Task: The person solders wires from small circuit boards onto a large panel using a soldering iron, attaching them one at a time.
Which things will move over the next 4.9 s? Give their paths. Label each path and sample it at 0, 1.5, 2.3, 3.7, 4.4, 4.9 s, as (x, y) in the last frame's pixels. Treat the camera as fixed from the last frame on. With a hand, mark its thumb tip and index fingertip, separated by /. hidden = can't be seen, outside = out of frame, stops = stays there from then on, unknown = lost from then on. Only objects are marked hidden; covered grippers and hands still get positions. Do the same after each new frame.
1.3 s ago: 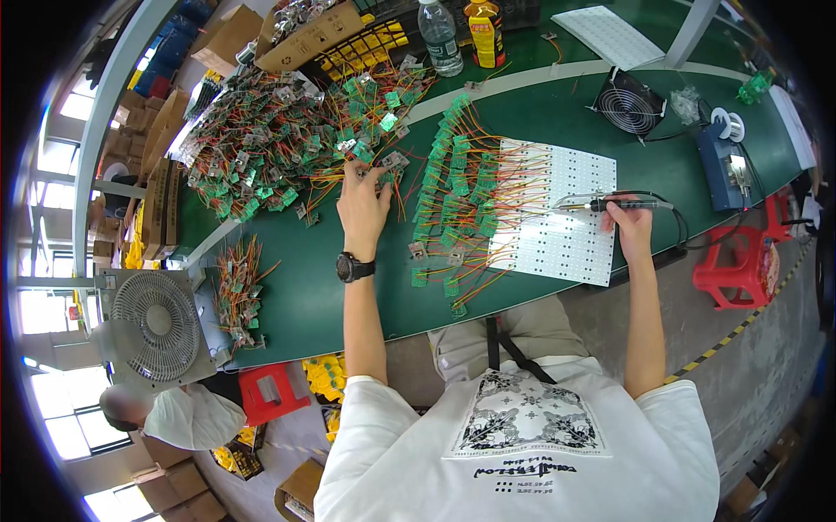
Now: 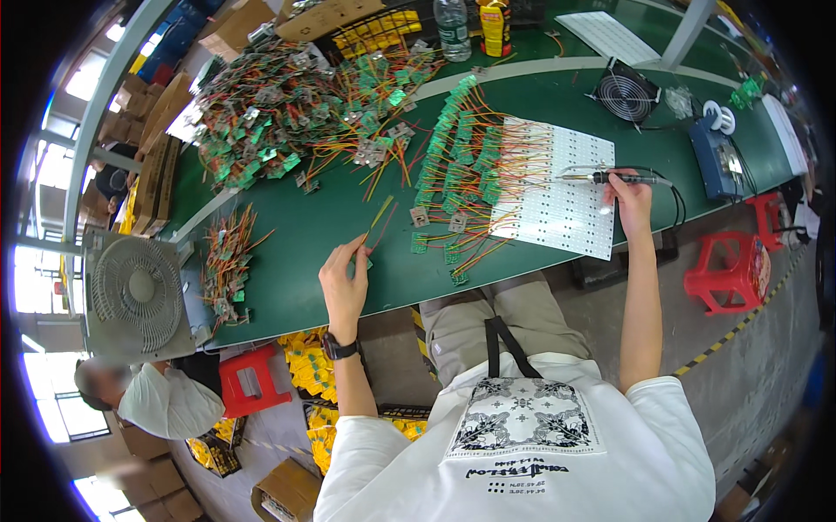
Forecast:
soldering iron: (609, 177) (609, 190) (605, 192) (610, 184) (605, 194) (602, 195)
left hand: (364, 248)/(363, 240) (523, 198)/(522, 197) (522, 200)/(521, 198) (523, 215)/(522, 209) (528, 200)/(527, 195) (528, 201)/(527, 196)
right hand: (612, 176)/(610, 172) (612, 190)/(610, 183) (607, 192)/(606, 185) (616, 184)/(613, 178) (610, 193)/(608, 186) (606, 196)/(604, 188)

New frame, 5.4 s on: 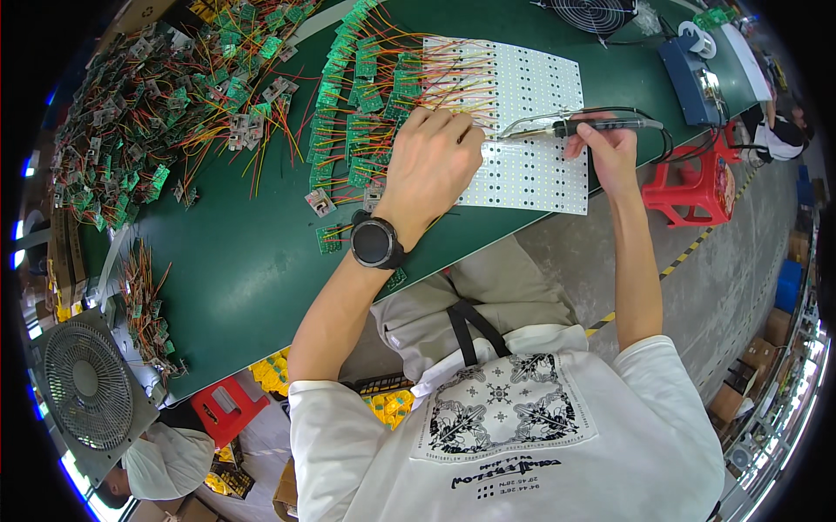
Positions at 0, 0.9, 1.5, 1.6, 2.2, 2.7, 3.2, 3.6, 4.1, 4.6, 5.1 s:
soldering iron: (571, 127) hidden hidden (566, 128) (576, 119) (573, 118) (562, 72) (559, 57) (551, 58) (556, 54) (564, 59)
large white LED panel: (507, 124) (507, 124) (507, 124) (507, 124) (507, 124) (515, 124) (502, 101) (501, 89) stops
small green wired circuit board: hidden hidden hidden hidden hidden hidden hidden hidden (210, 151) (271, 244) (272, 249)
left hand: (471, 146)/(470, 140) (470, 146)/(470, 141) (471, 146)/(469, 140) (471, 147)/(469, 141) (464, 116)/(453, 111) (504, 185)/(486, 185) (574, 214)/(564, 162) (339, 140)/(332, 145) (225, 142)/(213, 135) (262, 244)/(260, 245) (272, 236)/(262, 232)

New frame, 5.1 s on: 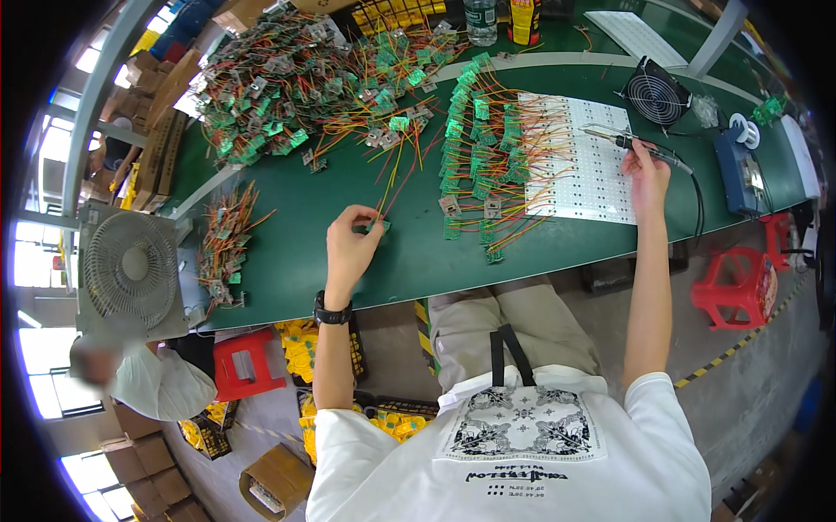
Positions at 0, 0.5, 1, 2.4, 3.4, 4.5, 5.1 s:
soldering iron: (631, 144) (628, 143) (626, 145) (633, 179) (639, 175) (632, 181) (630, 184)
small green wired circuit board: (379, 227) (456, 232) hidden hidden hidden hidden hidden
left hand: (384, 216)/(375, 212) (460, 202)/(468, 194) (574, 173)/(572, 169) (565, 178)/(559, 178) (572, 179)/(567, 176) (566, 184)/(560, 180) (565, 184)/(560, 180)
right hand: (636, 143)/(632, 143) (634, 144)/(631, 143) (633, 145)/(630, 144) (638, 179)/(636, 171) (646, 174)/(642, 168) (638, 181)/(635, 174) (636, 183)/(633, 177)

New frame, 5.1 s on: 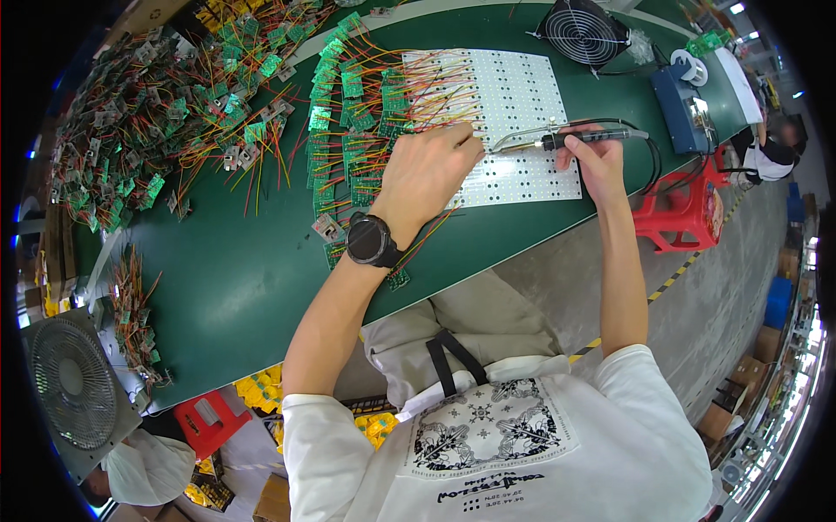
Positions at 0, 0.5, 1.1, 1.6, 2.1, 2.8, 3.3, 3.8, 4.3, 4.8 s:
soldering iron: (559, 140) (558, 139) (561, 127) (561, 123) (561, 124) (562, 121) (565, 122) (564, 122) (564, 135) (558, 142)
small green wired circuit board: hidden hidden hidden (277, 130) (261, 224) (265, 281) (385, 256) hidden hidden hidden
right hand: (567, 139)/(562, 130) (567, 139)/(561, 128) (568, 127)/(562, 118) (568, 123)/(562, 117) (569, 121)/(563, 118) (569, 120)/(562, 116) (574, 121)/(567, 117) (573, 121)/(567, 116) (571, 135)/(567, 127) (565, 143)/(561, 134)

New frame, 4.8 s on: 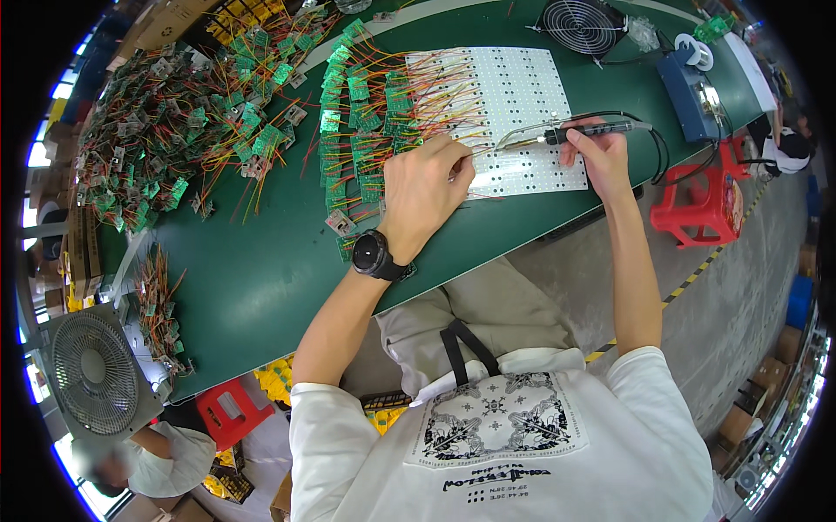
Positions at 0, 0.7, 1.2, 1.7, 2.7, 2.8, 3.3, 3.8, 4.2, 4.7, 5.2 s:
left hand: (466, 161)/(463, 157) (466, 160)/(463, 156) (466, 160)/(463, 156) (465, 162)/(462, 157) (482, 163)/(482, 156) (479, 165)/(481, 154) (477, 163)/(475, 156) (475, 162)/(473, 157) (475, 162)/(473, 157) (477, 163)/(474, 157) (477, 158)/(469, 143)

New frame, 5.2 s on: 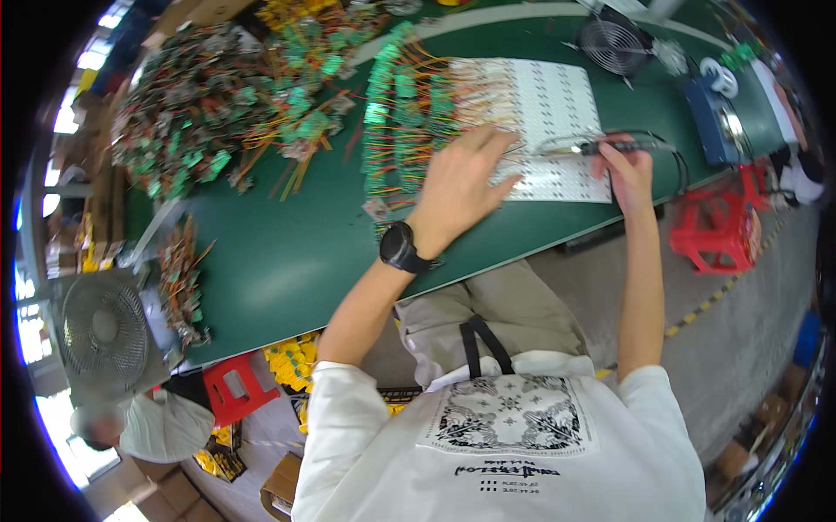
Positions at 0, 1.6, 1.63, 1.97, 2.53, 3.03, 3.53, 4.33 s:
left hand: (517, 161)/(511, 147) (318, 251)/(312, 239) (322, 251)/(317, 237) (318, 240)/(315, 238) (522, 172)/(518, 167) (513, 187)/(516, 180) (508, 186)/(512, 181) (508, 188)/(509, 181)

